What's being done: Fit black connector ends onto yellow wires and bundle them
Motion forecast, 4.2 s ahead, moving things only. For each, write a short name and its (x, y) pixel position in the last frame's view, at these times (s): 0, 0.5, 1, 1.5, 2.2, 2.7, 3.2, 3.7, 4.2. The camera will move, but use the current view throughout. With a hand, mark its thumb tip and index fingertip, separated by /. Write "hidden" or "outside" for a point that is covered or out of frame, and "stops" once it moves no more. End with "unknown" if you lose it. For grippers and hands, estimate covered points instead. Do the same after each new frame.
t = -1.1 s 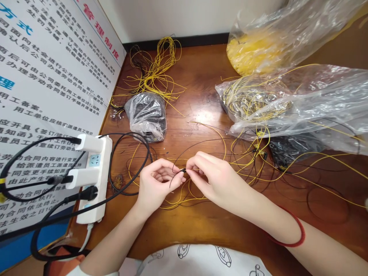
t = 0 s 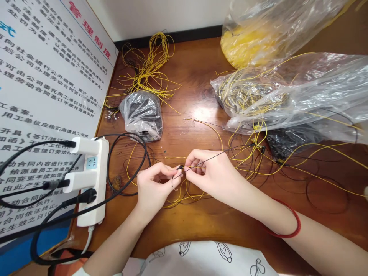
thin yellow wire: (183, 184) (182, 184) (181, 184) (181, 165) (182, 172) (182, 172) (183, 173) (183, 171) (184, 167)
thin black wire: (204, 160) (205, 163) (206, 172) (202, 165) (204, 169) (203, 171) (203, 164) (202, 154) (202, 158)
left hand: (181, 173)/(177, 178) (182, 173)/(179, 180) (180, 172)/(179, 179) (176, 169)/(171, 174) (178, 172)/(172, 179) (179, 170)/(171, 178) (181, 173)/(173, 180) (182, 170)/(169, 179) (183, 169)/(172, 174)
right hand: (187, 169)/(186, 173) (185, 170)/(188, 176) (186, 168)/(186, 175) (180, 167)/(180, 163) (184, 162)/(183, 170) (184, 161)/(183, 169) (185, 162)/(184, 171) (186, 162)/(184, 170) (181, 162)/(181, 164)

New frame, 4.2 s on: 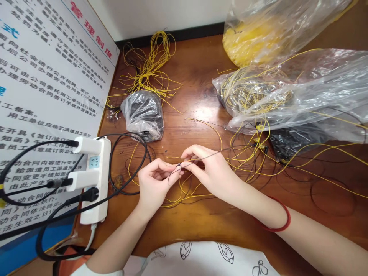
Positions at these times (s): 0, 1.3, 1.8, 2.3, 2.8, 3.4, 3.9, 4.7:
thin black wire: (202, 158) (194, 129) (197, 129) (203, 133) stops
left hand: (184, 169)/(173, 174) (179, 164)/(175, 161) (179, 163)/(175, 160) (185, 167)/(181, 163) (187, 168)/(182, 164) (188, 169)/(184, 166) (185, 165)/(180, 162) (186, 168)/(182, 165)
right hand: (182, 162)/(182, 164) (188, 167)/(191, 176) (188, 167)/(191, 174) (189, 166)/(189, 171) (189, 166)/(189, 171) (189, 166)/(190, 171) (188, 166)/(187, 168) (190, 166)/(191, 171)

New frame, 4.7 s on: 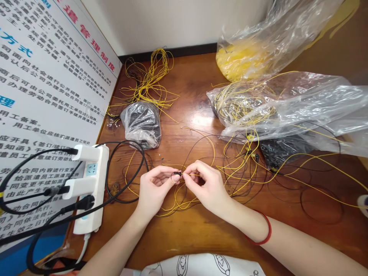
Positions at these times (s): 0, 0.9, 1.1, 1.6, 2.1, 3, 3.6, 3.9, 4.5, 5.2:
thin black wire: (197, 142) (196, 140) (196, 140) (196, 141) (199, 146) (197, 143) (199, 146) (200, 150) (190, 139) (192, 143)
left hand: (182, 176)/(178, 173) (180, 174)/(178, 171) (180, 175)/(178, 170) (181, 176)/(179, 172) (182, 176)/(180, 173) (182, 175)/(177, 167) (185, 180)/(183, 173) (187, 187)/(186, 180) (179, 177)/(175, 175) (177, 178)/(178, 177)

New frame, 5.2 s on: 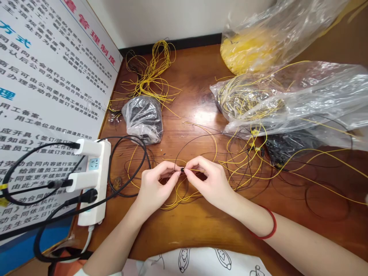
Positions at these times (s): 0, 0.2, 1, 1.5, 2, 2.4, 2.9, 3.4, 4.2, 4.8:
thin black wire: (194, 138) (194, 138) (198, 144) (198, 143) (196, 141) (197, 138) (197, 140) (198, 141) (203, 146) (204, 146)

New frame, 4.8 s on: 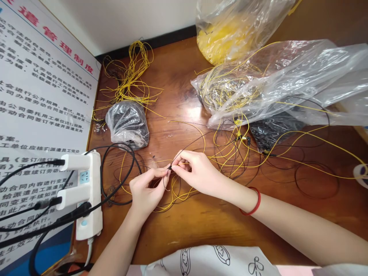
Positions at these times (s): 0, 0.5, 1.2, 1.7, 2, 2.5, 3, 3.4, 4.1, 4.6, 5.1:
thin yellow wire: (173, 180) (172, 181) (173, 182) (171, 179) (172, 178) (172, 178) (172, 169) (175, 171) (175, 171) (176, 173) (175, 170)
thin black wire: (190, 143) (190, 146) (191, 141) (182, 130) (185, 133) (187, 131) (183, 130) (181, 128) (185, 131) (185, 132) (183, 129)
left hand: (167, 173)/(169, 175) (166, 173)/(168, 175) (169, 174)/(175, 175) (165, 171)/(167, 172) (165, 172)/(166, 173) (166, 174)/(167, 176) (169, 169)/(166, 165) (172, 169)/(171, 164) (172, 171)/(170, 168) stops
right hand: (174, 167)/(174, 169) (176, 168)/(175, 170) (175, 169)/(176, 173) (173, 166)/(172, 170) (173, 167)/(173, 171) (172, 168)/(174, 173) (172, 171)/(172, 173) (177, 171)/(178, 178) (176, 170)/(180, 182) (176, 172)/(176, 177) (176, 170)/(174, 174)

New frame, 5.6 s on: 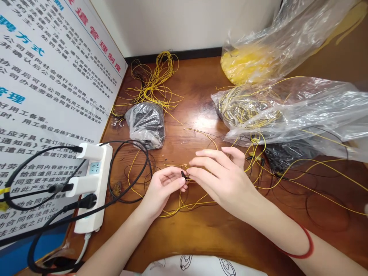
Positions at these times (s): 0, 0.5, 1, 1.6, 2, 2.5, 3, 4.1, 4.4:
small black connector: (184, 174) (178, 174) (176, 177) (175, 174) hidden hidden hidden hidden hidden
thin yellow wire: (189, 177) (186, 178) (184, 178) (191, 172) (191, 179) (193, 185) (192, 188) (194, 181) (193, 188)
thin black wire: (212, 141) (198, 141) (199, 143) (197, 142) (199, 144) (202, 146) (204, 148) (198, 146) (200, 146)
left hand: (189, 179)/(187, 176) (183, 176)/(182, 174) (179, 179)/(176, 176) (180, 173)/(175, 173) (182, 175)/(185, 179) (189, 187)/(193, 183) (189, 189)/(193, 194) (186, 181)/(191, 179) (189, 188)/(193, 191)
right hand: (192, 173)/(189, 174) (189, 166)/(189, 165) (189, 177)/(189, 183) (200, 173)/(198, 178) (196, 181)/(197, 187) (199, 189)/(197, 197) (198, 189)/(194, 195) (204, 183)/(201, 189) (199, 187)/(196, 193)

